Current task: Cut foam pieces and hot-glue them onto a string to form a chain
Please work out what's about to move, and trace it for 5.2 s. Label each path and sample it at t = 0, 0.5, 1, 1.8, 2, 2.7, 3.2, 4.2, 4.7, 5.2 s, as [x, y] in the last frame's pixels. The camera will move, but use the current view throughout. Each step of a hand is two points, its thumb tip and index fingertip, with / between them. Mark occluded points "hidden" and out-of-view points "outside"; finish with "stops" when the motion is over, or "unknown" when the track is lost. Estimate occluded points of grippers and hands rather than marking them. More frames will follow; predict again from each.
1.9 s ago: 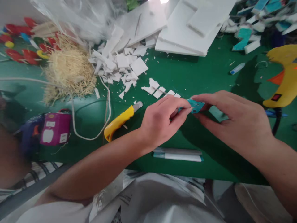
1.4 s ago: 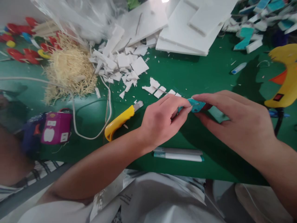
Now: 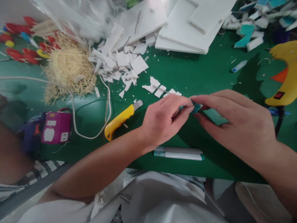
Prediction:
chain of white and teal foam pieces on gray string: [172, 92] [172, 92] [174, 94] [168, 92] [168, 92] [168, 92] [168, 91] [179, 105] [180, 100] [168, 91]
left hand: [187, 106]/[189, 111] [188, 108]/[190, 111] [188, 110]/[193, 113] [191, 111]/[191, 111] [190, 109]/[190, 109] [193, 110]/[192, 110] [189, 110]/[191, 107] [188, 108]/[193, 102] [188, 105]/[191, 94] [182, 115]/[210, 107]
right hand: [201, 108]/[191, 103] [201, 112]/[190, 106] [205, 107]/[194, 104] [207, 109]/[193, 94] [215, 104]/[209, 104] [202, 107]/[201, 109] [208, 115]/[209, 117] [213, 111]/[228, 117] [223, 111]/[237, 115] [191, 124]/[190, 119]

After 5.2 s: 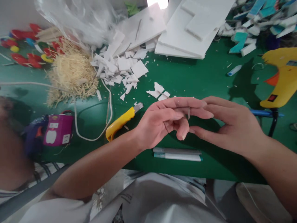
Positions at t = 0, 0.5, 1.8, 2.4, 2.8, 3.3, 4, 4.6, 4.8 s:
chain of white and teal foam pieces on gray string: [167, 95] [176, 99] [161, 90] [175, 94] [175, 93] [175, 93] [174, 95] [186, 111] [178, 98]
left hand: [181, 117]/[206, 109] [186, 132]/[230, 109] [183, 114]/[193, 112] [179, 106]/[185, 103] [176, 105]/[183, 104] [174, 104]/[183, 102] [186, 115]/[193, 106] [182, 111]/[192, 108] [181, 114]/[199, 108]
right hand: [189, 125]/[189, 121] [194, 119]/[192, 114] [212, 120]/[215, 126] [209, 118]/[219, 119] [216, 111]/[225, 106] [226, 110]/[236, 79] [235, 120]/[231, 92] [256, 118]/[238, 94] [254, 118]/[232, 98]

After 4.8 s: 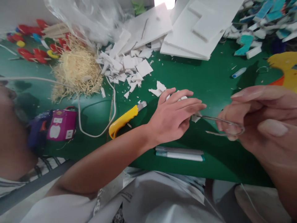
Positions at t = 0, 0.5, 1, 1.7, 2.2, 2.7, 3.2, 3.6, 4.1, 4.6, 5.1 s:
chain of white and teal foam pieces on gray string: [183, 98] [162, 89] [170, 96] [166, 91] [178, 99] stops
left hand: [184, 113]/[203, 108] [192, 115]/[197, 116] [191, 114]/[193, 118] [180, 107]/[195, 102] [198, 130]/[189, 135] [191, 122]/[192, 128] [211, 122]/[197, 126] [194, 120]/[202, 112] [201, 121]/[203, 119] [200, 124]/[205, 120] [208, 125]/[199, 121]
right hand: [262, 118]/[240, 98] [280, 122]/[245, 101] [267, 125]/[245, 100] [253, 115]/[236, 99] [249, 105]/[234, 92] [230, 111]/[226, 99] [201, 123]/[201, 124] [207, 121]/[209, 123] [223, 113]/[228, 116] [220, 117]/[225, 119] [215, 117]/[219, 120]

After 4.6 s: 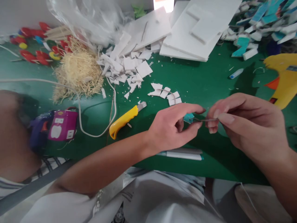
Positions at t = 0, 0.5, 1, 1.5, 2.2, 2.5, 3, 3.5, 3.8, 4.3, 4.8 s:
left hand: [198, 123]/[203, 119] [206, 124]/[197, 120] [217, 123]/[199, 118] [209, 119]/[200, 122] [202, 112]/[197, 118] [199, 111]/[195, 117] [197, 111]/[192, 117] [200, 123]/[199, 117] [202, 120]/[199, 121] [201, 118]/[198, 117] [203, 121]/[197, 123]
right hand: [217, 116]/[221, 118] [212, 116]/[216, 119] [214, 116]/[217, 117] [214, 115]/[217, 116] [205, 111]/[208, 115] [202, 111]/[207, 117] [201, 114]/[209, 112] [204, 119]/[202, 109] [204, 116]/[200, 108] [203, 114]/[203, 117] [209, 107]/[205, 115]

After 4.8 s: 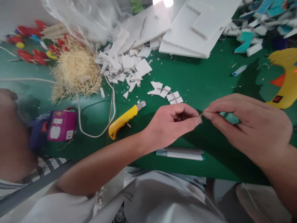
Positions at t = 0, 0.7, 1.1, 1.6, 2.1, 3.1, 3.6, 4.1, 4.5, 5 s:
left hand: [204, 121]/[198, 123] [206, 114]/[205, 121] [199, 114]/[206, 112] [195, 118]/[198, 119] [201, 116]/[199, 121] [195, 114]/[196, 118] [192, 115]/[195, 118] [218, 117]/[198, 122] [198, 109]/[194, 113] [203, 113]/[197, 118]
right hand: [211, 106]/[207, 115] [209, 108]/[205, 115] [206, 110]/[202, 115] [204, 114]/[201, 122] [204, 114]/[201, 116] [202, 118]/[203, 123] [203, 116]/[205, 122] [205, 112]/[202, 117] [226, 112]/[234, 116] [202, 116]/[205, 122]

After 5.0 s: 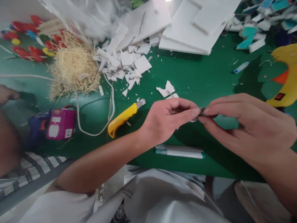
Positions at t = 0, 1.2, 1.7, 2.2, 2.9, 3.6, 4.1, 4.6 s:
chain of white and teal foam pieces on gray string: [174, 96] [169, 91] [169, 89] [186, 111] [201, 95] hidden hidden hidden
left hand: [204, 111]/[197, 116] [193, 111]/[195, 116] [189, 107]/[191, 111] [185, 105]/[186, 106] [177, 108]/[186, 102] [173, 108]/[184, 106] [175, 111]/[186, 109] [176, 113]/[188, 111]
right hand: [203, 114]/[206, 120] [198, 115]/[198, 111] [212, 108]/[211, 112] [210, 111]/[210, 112] [257, 67]/[257, 64] unknown

